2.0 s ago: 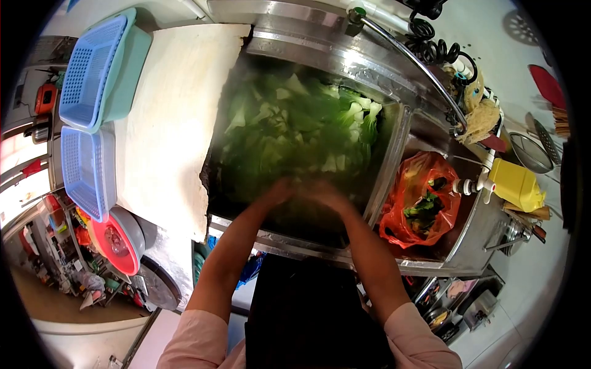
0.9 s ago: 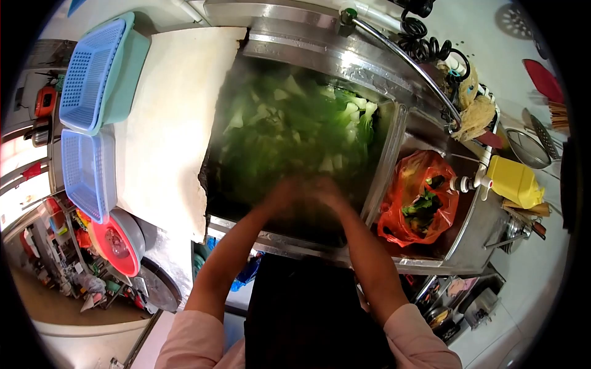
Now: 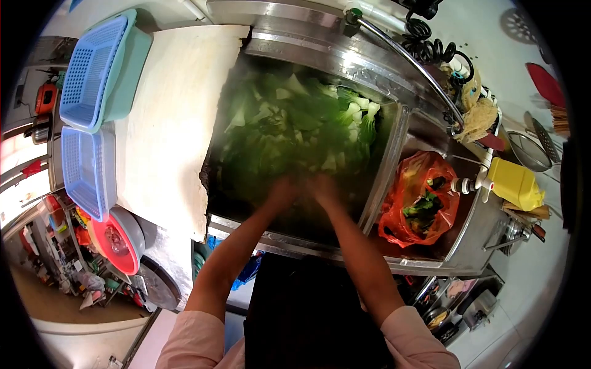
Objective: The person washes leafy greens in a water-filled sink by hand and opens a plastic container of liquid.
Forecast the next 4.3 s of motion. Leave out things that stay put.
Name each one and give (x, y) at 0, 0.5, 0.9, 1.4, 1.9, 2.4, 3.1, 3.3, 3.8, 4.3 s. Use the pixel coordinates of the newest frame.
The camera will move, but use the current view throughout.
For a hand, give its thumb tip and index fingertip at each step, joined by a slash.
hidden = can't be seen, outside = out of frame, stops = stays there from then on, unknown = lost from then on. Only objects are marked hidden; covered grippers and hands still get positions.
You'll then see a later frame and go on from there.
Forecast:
bok choy head: (301, 185) (300, 188) (302, 186) (303, 184) (303, 184) (302, 187) (301, 188) (292, 181) (292, 166) (310, 172)
left hand: (297, 184)/(296, 174) (304, 191)/(304, 181) (305, 186)/(302, 178) (307, 182)/(309, 181) (305, 183)/(307, 177) (303, 185)/(305, 180) (301, 177)/(303, 178) (293, 185)/(289, 184) (295, 177)/(288, 169) (315, 189)/(308, 173)
right hand: (303, 181)/(311, 180) (306, 189)/(310, 189) (310, 186)/(312, 188) (312, 183)/(312, 184) (307, 191)/(314, 177) (306, 189)/(312, 175) (315, 186)/(320, 179) (318, 193)/(328, 183) (413, 221)/(413, 218) (427, 229)/(427, 226)

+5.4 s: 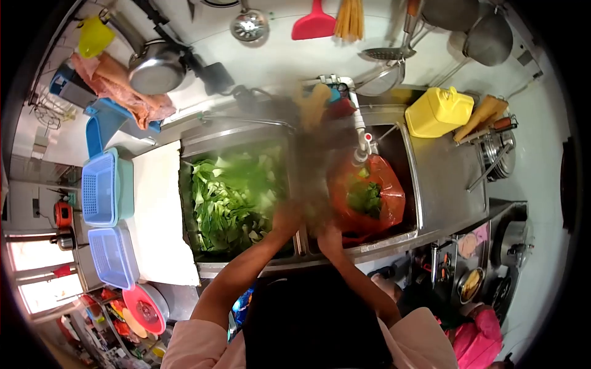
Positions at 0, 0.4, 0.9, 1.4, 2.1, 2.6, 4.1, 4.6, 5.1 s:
bok choy head: (307, 212) (304, 212) (305, 212) (305, 211) (271, 210) (252, 221) (256, 229) stops
left hand: (302, 217)/(298, 203) (300, 219)/(297, 206) (297, 217)/(297, 205) (297, 214)/(296, 202) (281, 217)/(271, 209) (257, 227)/(252, 224) (247, 222)/(255, 225) (252, 227)/(253, 227) (256, 226)/(258, 224)
right hand: (317, 225)/(324, 221) (308, 230)/(314, 226) (305, 231)/(313, 230) (305, 230)/(308, 230) (300, 220)/(306, 217) (254, 223)/(262, 218) (260, 217)/(264, 219) (257, 223)/(260, 222) (254, 226)/(257, 222)

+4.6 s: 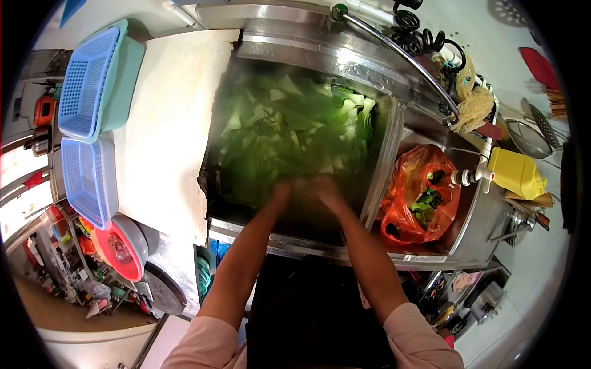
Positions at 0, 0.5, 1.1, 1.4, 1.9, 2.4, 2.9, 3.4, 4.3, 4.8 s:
left hand: (290, 181)/(289, 179) (301, 184)/(301, 180) (295, 190)/(298, 185) (297, 192)/(302, 187) (301, 196)/(304, 190) (307, 186)/(301, 188) (301, 190)/(303, 187) (298, 192)/(300, 187) (299, 189)/(298, 181) (305, 186)/(302, 187)
right hand: (308, 184)/(309, 182) (304, 188)/(306, 182) (306, 191)/(306, 187) (311, 188)/(315, 182) (304, 197)/(309, 190) (306, 185)/(309, 187) (305, 190)/(309, 187) (310, 185)/(316, 182) (312, 186)/(317, 193) (311, 186)/(314, 189)

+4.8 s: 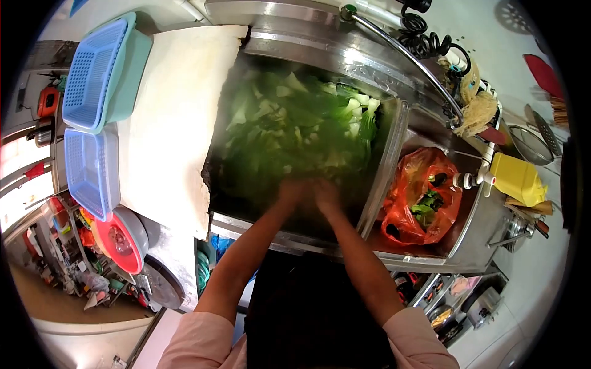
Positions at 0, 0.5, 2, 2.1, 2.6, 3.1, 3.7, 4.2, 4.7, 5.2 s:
bok choy head: (305, 187) (302, 184) (296, 178) (294, 170) hidden hidden hidden hidden hidden hidden
left hand: (308, 183)/(304, 184) (295, 170)/(307, 177) (302, 180)/(298, 177) (302, 173)/(299, 180) (313, 184)/(308, 175) (323, 199)/(321, 192) (325, 206)/(324, 200) (316, 211)/(315, 205) stops
right hand: (314, 184)/(316, 187) (305, 195)/(312, 187) (345, 210)/(343, 206) (366, 224)/(367, 216) (425, 194)/(426, 197) (425, 211)/(427, 209) (405, 223)/(404, 222) (409, 223)/(407, 219) (414, 223)/(414, 219) (419, 225)/(421, 217)

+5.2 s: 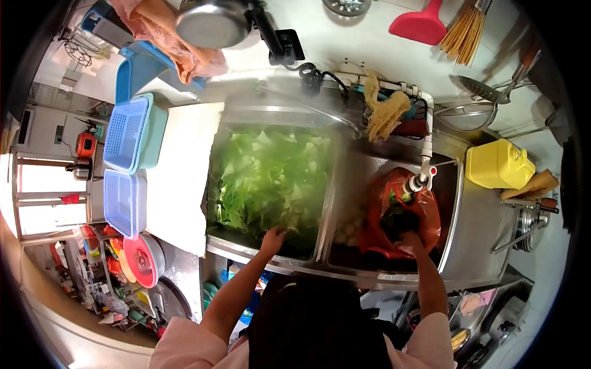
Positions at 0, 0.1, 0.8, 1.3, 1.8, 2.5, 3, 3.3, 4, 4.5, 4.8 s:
bok choy head: (401, 227) (402, 227) (360, 233) (343, 222) (341, 220) (340, 220) (339, 219) (338, 219) (336, 217) (279, 205) (277, 209)
small yellow-handled knife: (401, 244) (400, 241) (372, 257) hidden hidden hidden hidden hidden hidden hidden hidden
left hand: (284, 233)/(284, 229) (285, 232)/(284, 229) (363, 252)/(360, 215) (332, 231)/(336, 209) (331, 231)/(332, 207) (330, 220)/(332, 205) (328, 223)/(333, 203) (328, 229)/(334, 204) (334, 231)/(336, 205) (287, 211)/(281, 202) (281, 215)/(281, 209)
right hand: (398, 244)/(400, 237) (399, 243)/(400, 239) (375, 236)/(370, 237) (349, 243)/(356, 237) (338, 243)/(344, 242) (335, 240)/(339, 236) (335, 236)/(335, 239) (335, 238)/(335, 238) (337, 239)/(334, 245) (289, 217)/(298, 210) (269, 206)/(280, 202)

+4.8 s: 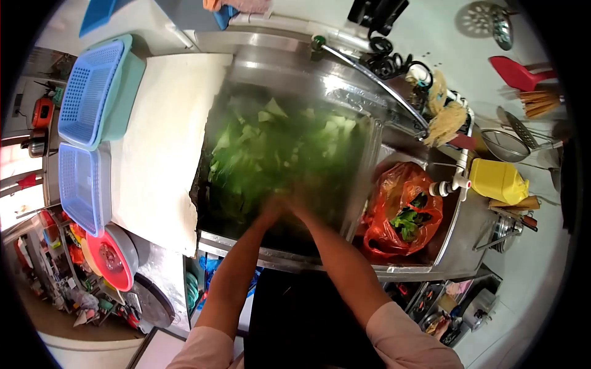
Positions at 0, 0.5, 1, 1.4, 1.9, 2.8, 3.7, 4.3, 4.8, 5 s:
left hand: (286, 202)/(283, 193) (284, 187)/(278, 193) (280, 190)/(274, 194) (275, 190)/(275, 193) (279, 200)/(272, 197) (279, 203)/(280, 190) (282, 208)/(285, 199) (281, 201)/(279, 201) (290, 212)/(284, 198) (284, 206)/(278, 200)
right hand: (277, 194)/(288, 187) (287, 197)/(290, 198) (295, 200)/(299, 202) (288, 194)/(292, 198) (293, 203)/(293, 202) (301, 186)/(297, 194) (288, 206)/(291, 201) stops

